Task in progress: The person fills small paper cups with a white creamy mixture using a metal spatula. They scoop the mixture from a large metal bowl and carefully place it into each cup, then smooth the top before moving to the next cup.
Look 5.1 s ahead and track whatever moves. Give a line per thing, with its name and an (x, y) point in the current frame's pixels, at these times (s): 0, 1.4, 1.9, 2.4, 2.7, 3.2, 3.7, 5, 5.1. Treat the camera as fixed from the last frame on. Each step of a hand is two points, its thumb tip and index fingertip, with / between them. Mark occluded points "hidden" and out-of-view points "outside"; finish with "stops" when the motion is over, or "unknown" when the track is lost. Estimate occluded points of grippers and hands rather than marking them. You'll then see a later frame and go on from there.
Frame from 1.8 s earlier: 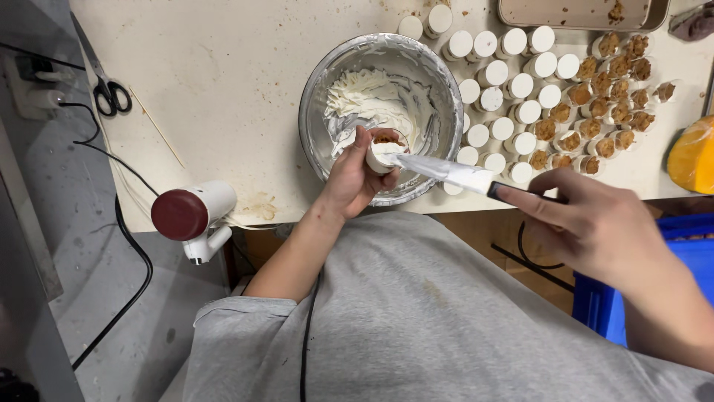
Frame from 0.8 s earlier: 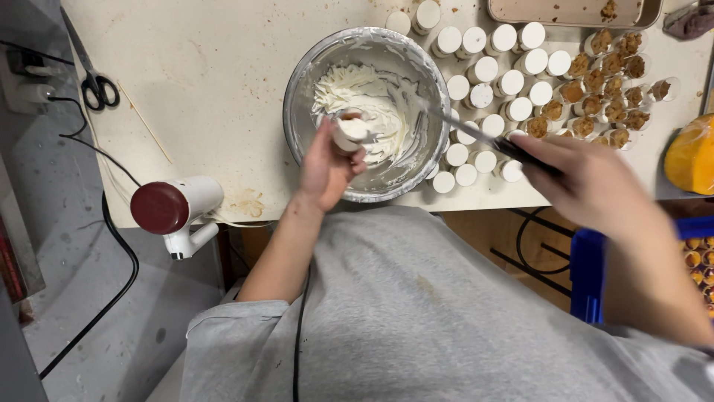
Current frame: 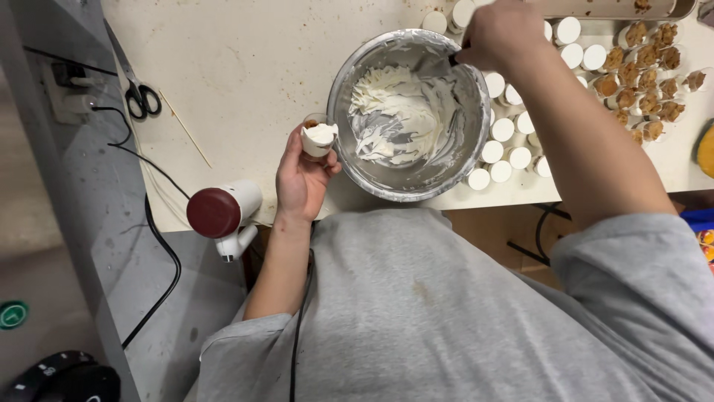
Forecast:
small dessert cup with white cream: (318, 137) (393, 129) (412, 129) (410, 131) (410, 134) (407, 133) (407, 127) (419, 109) (418, 110)
black-handled metal spatula knife: (455, 59) (494, 146) (482, 158) (491, 162) (494, 165) (504, 166) (503, 157) (500, 141) (514, 144)
left hand: (290, 134)/(313, 122) (373, 122)/(390, 111) (389, 120)/(412, 110) (388, 120)/(411, 107) (388, 120)/(412, 110) (385, 118)/(414, 109) (383, 115)/(412, 106) (404, 100)/(429, 101) (405, 104)/(427, 105)
right hand: (458, 64)/(469, 50) (519, 171)/(523, 148) (517, 196)/(510, 180) (537, 201)/(529, 180) (547, 207)/(531, 183) (556, 203)/(538, 179) (547, 201)/(540, 179) (501, 200)/(507, 174) (511, 201)/(518, 177)

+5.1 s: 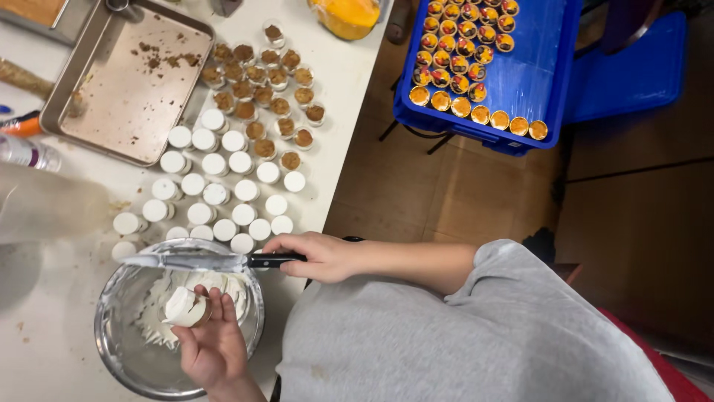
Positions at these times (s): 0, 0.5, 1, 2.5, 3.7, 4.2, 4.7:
small dessert cup with white cream: (186, 308) (171, 340) (182, 341) (164, 330) (152, 345) (116, 390) (137, 390)
black-handled metal spatula knife: (229, 262) (205, 286) (196, 303) (218, 270) (260, 256) (217, 256) (154, 246)
left hand: (171, 328)/(187, 295) (177, 356)/(166, 328) (203, 349)/(173, 335) (186, 342)/(142, 324) (172, 357)/(133, 337) (134, 391)/(101, 389) (152, 391)/(123, 390)
right hand: (286, 270)/(267, 255) (260, 285)/(245, 274) (251, 297)/(236, 289) (258, 254)/(231, 252) (285, 236)/(271, 238) (237, 241)/(225, 236) (167, 233)/(172, 224)

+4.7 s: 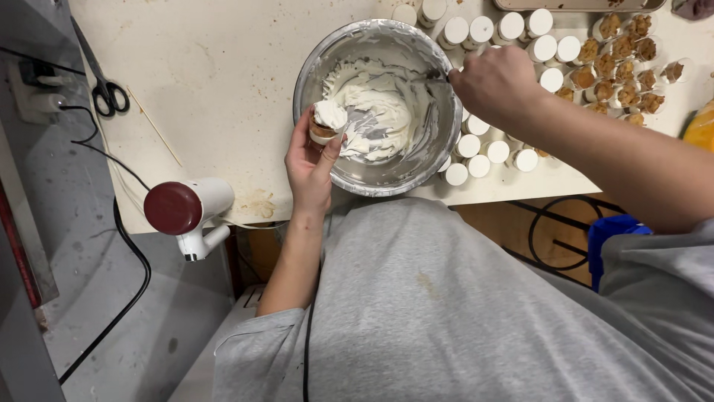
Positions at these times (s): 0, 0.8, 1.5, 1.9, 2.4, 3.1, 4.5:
small dessert cup with white cream: (327, 122) (331, 119) (316, 132) (352, 114) (382, 128) (391, 126) (379, 135)
black-handled metal spatula knife: (444, 76) (445, 108) (433, 141) (476, 183) (461, 183) (458, 180) (494, 180)
left hand: (338, 138)/(316, 107) (341, 136)/(321, 104) (328, 146)/(309, 126) (367, 123)/(357, 99) (384, 152)/(382, 124) (397, 151)/(388, 106) (379, 160)/(375, 112)
right hand: (469, 84)/(471, 84) (460, 106)/(464, 107) (465, 144)/(453, 137) (486, 216)/(482, 202) (464, 215)/(462, 204) (480, 226)/(477, 198) (535, 233)/(526, 192)

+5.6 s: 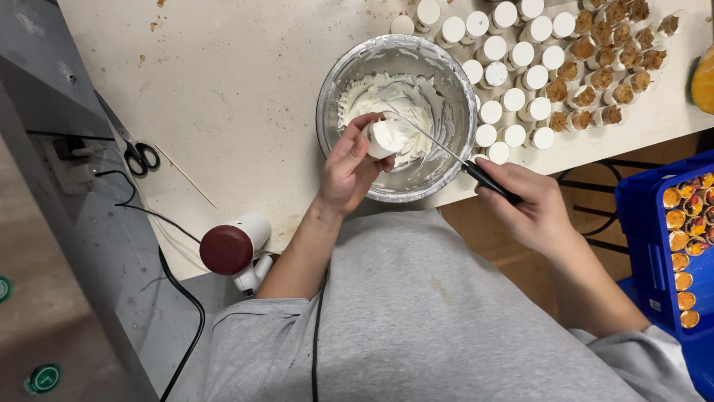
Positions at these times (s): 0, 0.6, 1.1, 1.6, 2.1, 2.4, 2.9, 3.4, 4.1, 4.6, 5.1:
small dessert cup with white cream: (383, 138) (386, 139) (375, 136) (372, 147) (377, 150) (338, 137) (314, 129) (316, 129) (319, 122) (388, 130) (381, 138)
black-handled metal spatula knife: (457, 160) (437, 184) (434, 154) (427, 160) (419, 157) (447, 165) (404, 129) (416, 150) (418, 153) (449, 152) (485, 159)
left hand: (359, 135)/(381, 115) (356, 131)/(379, 119) (351, 120)/(385, 122) (353, 118)/(389, 135) (360, 126)/(393, 144) (323, 123)/(356, 129) (284, 132)/(305, 117) (289, 131)/(307, 115) (295, 129)/(310, 111) (363, 116)/(401, 130) (362, 117)/(400, 139)
right hand: (484, 193)/(479, 161) (477, 213)/(463, 183) (464, 191)/(455, 168) (466, 196)/(452, 167) (453, 193)/(443, 171) (488, 198)/(474, 173) (416, 141)/(416, 137) (436, 167)/(429, 149) (445, 167)/(430, 154) (476, 188)/(472, 171) (528, 187)/(520, 172)

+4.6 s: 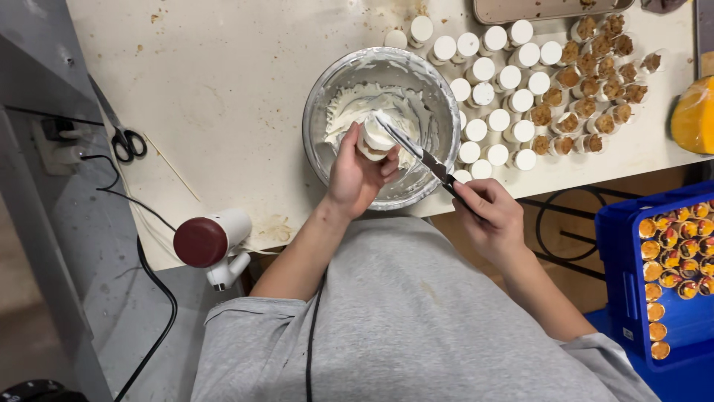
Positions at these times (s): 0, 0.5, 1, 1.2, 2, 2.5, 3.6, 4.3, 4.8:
small dessert cup with white cream: (376, 138) (369, 146) (385, 153) (385, 154) (390, 154) (392, 155) (390, 135) (362, 123) (384, 144)
black-handled metal spatula knife: (433, 165) (467, 174) (446, 181) (457, 172) (442, 161) (430, 155) (441, 171) (440, 166) (430, 177)
left hand: (353, 123)/(388, 140) (352, 123)/(387, 148) (371, 127)/(394, 161) (371, 129)/(393, 162) (380, 130)/(389, 166) (390, 136)/(402, 166) (359, 122)/(389, 127) (339, 117)/(382, 123) (361, 121)/(392, 144)
right hand: (456, 202)/(453, 184) (506, 205)/(498, 189) (483, 198)/(467, 179) (484, 195)/(474, 172) (474, 181)/(464, 161) (462, 183)/(456, 169) (463, 205)/(457, 177) (467, 202)/(462, 183) (460, 202)/(450, 182)

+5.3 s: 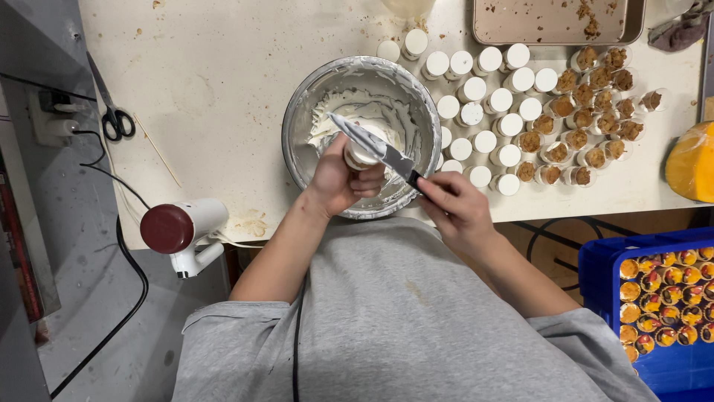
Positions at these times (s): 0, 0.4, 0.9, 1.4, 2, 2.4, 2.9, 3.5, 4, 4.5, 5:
small dessert cup with white cream: (364, 148) (355, 145) (356, 135) (365, 136) (360, 136) (351, 139) (365, 141) (305, 143) (369, 189) (362, 180) (340, 150)
black-handled metal spatula knife: (399, 164) (424, 159) (410, 156) (404, 161) (399, 175) (428, 156) (412, 156) (430, 194) (436, 220) (368, 240) (429, 182)
left hand: (350, 125)/(376, 153) (332, 116)/(363, 143) (328, 147)/(342, 119) (343, 151)/(347, 122) (347, 147)/(347, 122) (323, 130)/(352, 124) (338, 124)/(375, 141) (273, 137)/(310, 139) (368, 157)/(371, 195) (362, 156)/(367, 183) (313, 132)/(347, 143)
right hand: (423, 202)/(419, 183) (445, 194)/(443, 167) (434, 202)/(429, 168) (428, 206)/(422, 173) (425, 222)/(416, 186) (455, 199)/(443, 170) (438, 198)/(425, 168) (463, 231)/(438, 205) (457, 258)/(457, 228) (412, 270)/(394, 247) (438, 219)/(437, 198)

